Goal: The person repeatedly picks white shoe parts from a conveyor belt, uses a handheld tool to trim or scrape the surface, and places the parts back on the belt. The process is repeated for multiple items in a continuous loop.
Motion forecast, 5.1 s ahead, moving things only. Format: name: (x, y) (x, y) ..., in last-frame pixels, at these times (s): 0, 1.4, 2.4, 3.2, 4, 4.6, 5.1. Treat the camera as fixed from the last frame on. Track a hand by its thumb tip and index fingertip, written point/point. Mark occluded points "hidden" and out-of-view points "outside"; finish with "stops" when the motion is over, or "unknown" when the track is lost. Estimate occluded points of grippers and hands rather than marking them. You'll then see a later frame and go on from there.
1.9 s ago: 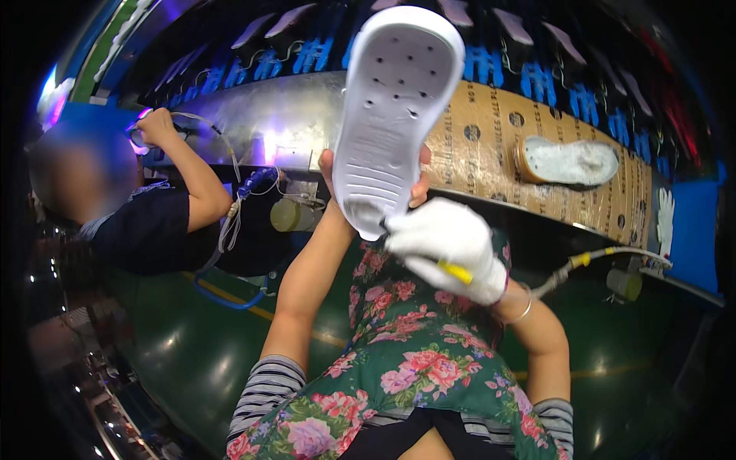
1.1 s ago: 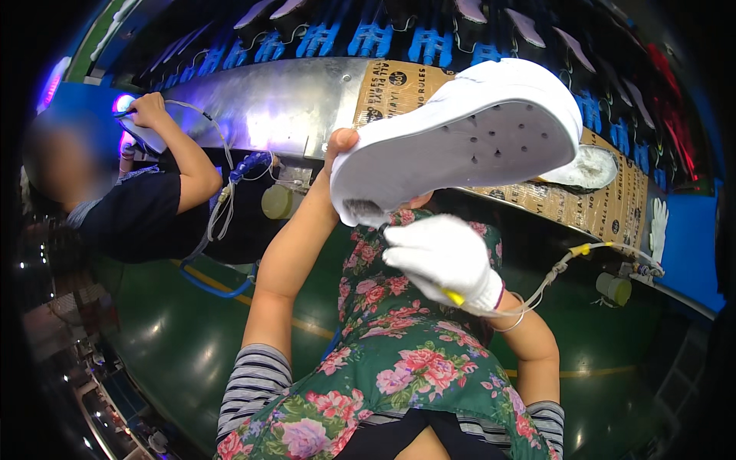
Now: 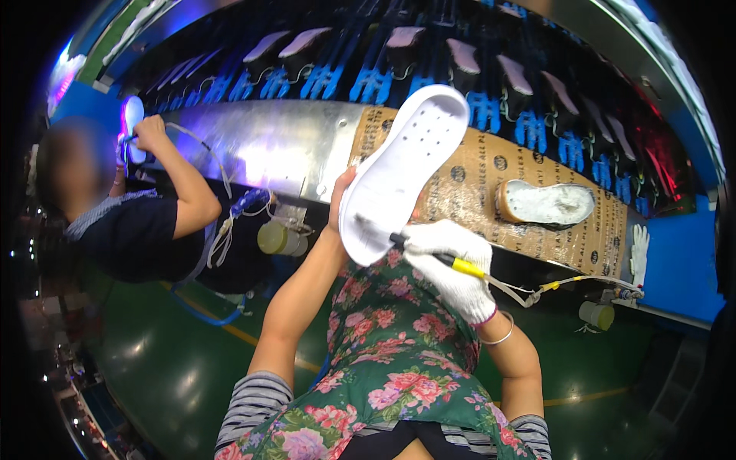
yellow-handled brush with hose: (446, 259) (501, 253) (469, 243) (458, 233) (446, 223) (456, 217) (447, 222)
white shoe sole: (400, 172) (358, 121) outside outside stops
left hand: (345, 163)/(410, 164) (252, 176)/(383, 109) unknown
right hand: (408, 259)/(411, 249) (486, 258)/(490, 242) (452, 235)/(450, 222) (444, 230)/(447, 222) (437, 221)/(432, 210) (452, 217)/(449, 205) (441, 220)/(438, 208)

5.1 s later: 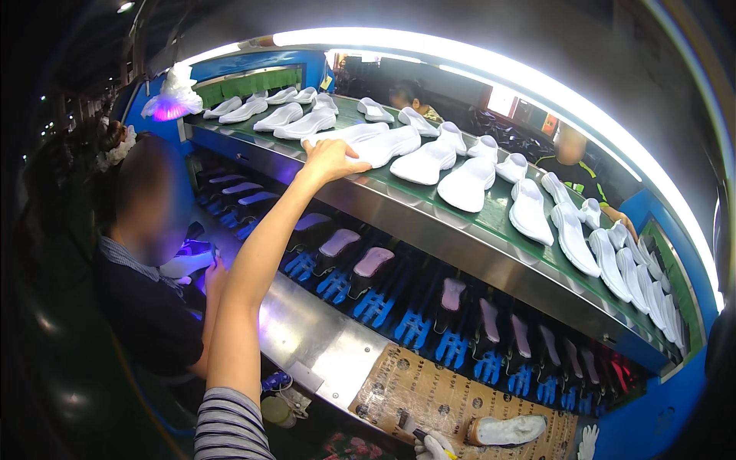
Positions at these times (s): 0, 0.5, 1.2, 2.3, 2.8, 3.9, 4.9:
yellow-handled brush with hose: (430, 440) (433, 437) (438, 440) (444, 434) (470, 432) (439, 446) outside
white shoe sole: (424, 161) (424, 161) (438, 159) (350, 135) (350, 135) hidden hidden
white shoe sole: (467, 183) (467, 183) (467, 183) (372, 167) (363, 348) (390, 434) (389, 441)
white shoe sole: (385, 146) (338, 124) (326, 125) (326, 125) (326, 125) hidden hidden
white shoe sole: (348, 135) (307, 121) (302, 122) (302, 122) (302, 122) hidden hidden
white shoe sole: (306, 124) (283, 117) (280, 119) (280, 119) (280, 119) hidden hidden
left hand: (369, 170)/(354, 160) (329, 143)/(306, 136) (453, 216)/(459, 175) (351, 199)/(342, 171) (359, 283)/(361, 271) (357, 409)/(404, 419) (358, 422)/(399, 419)
right hand: (426, 439)/(425, 430) (432, 435)/(428, 427) (433, 435)/(431, 426) (439, 430)/(439, 423) (468, 429)/(470, 419) (420, 445)/(425, 437) (392, 458)/(392, 449)

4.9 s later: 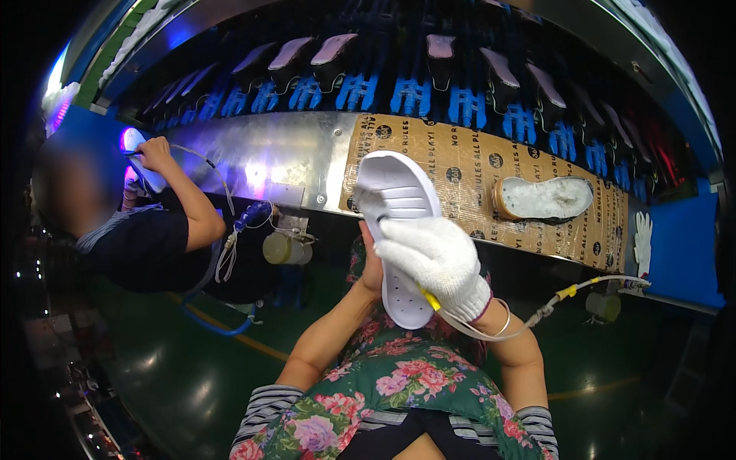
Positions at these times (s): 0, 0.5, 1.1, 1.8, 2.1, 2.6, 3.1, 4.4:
yellow-handled brush with hose: (414, 276) (423, 276) (398, 305) (398, 311) (396, 312) (399, 312) (430, 263) (437, 258)
white shoe sole: (400, 236) (370, 225) (334, 199) (340, 186) (365, 186) (407, 217) (413, 192) (411, 236)
left hand: (354, 222)/(411, 204) (313, 211)/(372, 183) (283, 206)/(362, 176) (273, 181)/(365, 157) (296, 173)/(398, 168) (370, 182)/(414, 194) (394, 152)/(428, 171) (374, 252)/(414, 228)
right hand: (397, 259)/(385, 246) (399, 277)/(386, 262) (378, 300)/(362, 294) (376, 316)/(366, 308) (376, 306)/(365, 297) (384, 319)/(371, 311) (405, 268)/(404, 258) (419, 245)/(407, 226)

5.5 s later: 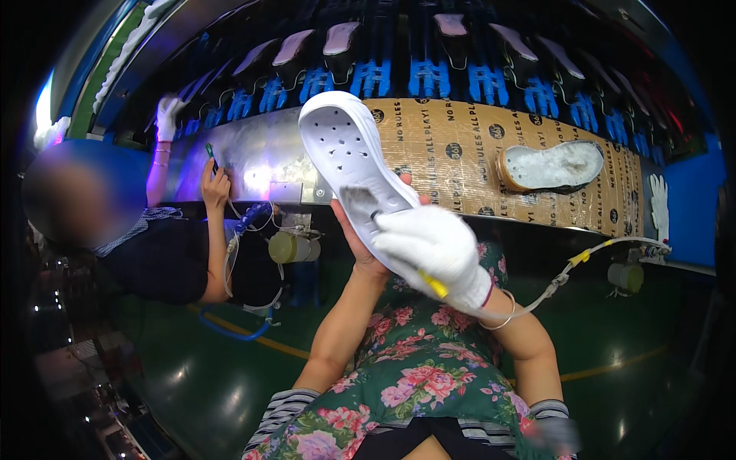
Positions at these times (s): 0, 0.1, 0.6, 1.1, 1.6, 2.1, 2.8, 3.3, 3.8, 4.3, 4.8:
yellow-handled brush with hose: (414, 260) (403, 283) (420, 260) (411, 294) (416, 306) (422, 297) (431, 276) (431, 290) (496, 169) (432, 285) (448, 265)
white shoe sole: (362, 184) (359, 182) (346, 165) (367, 157) (427, 179) (429, 180) (396, 145) (404, 172) (415, 200) (422, 182) (425, 166)
left hand: (322, 203)/(380, 166) (321, 201)/(383, 164) (302, 192)/(380, 156) (295, 185)/(405, 177) (331, 172)/(426, 166) (348, 163)/(432, 169) (314, 155)/(422, 150) (340, 159)/(420, 172) (369, 187)/(431, 187) (362, 161)/(435, 175) (355, 157)/(436, 159)
right hand: (390, 251)/(380, 239) (382, 276)/(372, 264) (395, 267)/(385, 257) (390, 298)/(378, 292) (393, 319)/(383, 312) (398, 309)/(392, 301) (401, 286)/(400, 274) (404, 303)/(402, 295) (475, 160)/(474, 146) (412, 285)/(400, 283) (415, 273)/(414, 265)

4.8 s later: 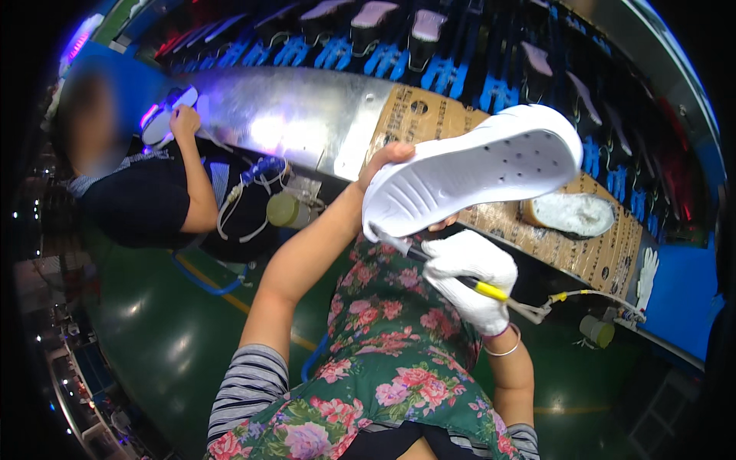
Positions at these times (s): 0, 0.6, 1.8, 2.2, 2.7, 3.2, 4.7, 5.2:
yellow-handled brush with hose: (460, 276) (499, 240) (460, 242) (469, 243) (469, 241) (493, 230) (414, 254) (439, 253)
white shoe sole: (469, 175) outside hidden hidden hidden hidden hidden hidden
white shoe sole: hidden outside outside outside outside outside (408, 222) (383, 220)
left hand: (401, 142)/(475, 170) outside outside unknown
right hand: (424, 276)/(428, 268) (485, 241)/(493, 230) (445, 238)/(444, 227) (452, 236)/(451, 225) (455, 236)/(455, 226) (483, 227)/(484, 215) (397, 243)/(386, 227) (407, 254)/(404, 230)

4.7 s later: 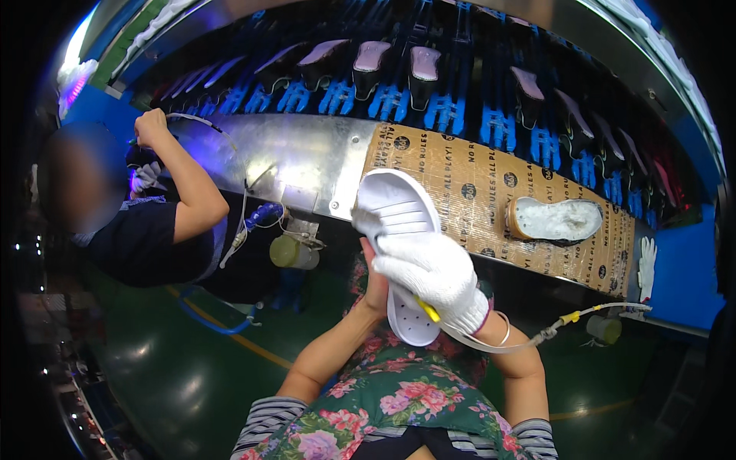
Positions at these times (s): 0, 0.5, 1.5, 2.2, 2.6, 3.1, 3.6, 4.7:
yellow-handled brush with hose: (408, 282) (431, 278) (413, 306) (412, 313) (407, 329) (401, 307) (463, 257) (435, 287)
white shoe sole: (403, 253) (379, 253) (347, 217) (354, 202) (394, 209) (425, 226) (352, 217) (421, 257)
left hand: (358, 240)/(413, 225) (331, 239)/(387, 214) (302, 213)/(383, 200) (296, 186)/(388, 178) (335, 179)/(424, 208) (405, 188)/(430, 203) (327, 202)/(351, 181) (394, 266)/(432, 254)
right hand: (392, 273)/(380, 260) (403, 282)/(396, 261) (387, 307)/(381, 295) (391, 312)/(383, 299) (390, 331)/(377, 321) (393, 308)/(383, 298) (449, 256)/(449, 243) (422, 271)/(413, 255)

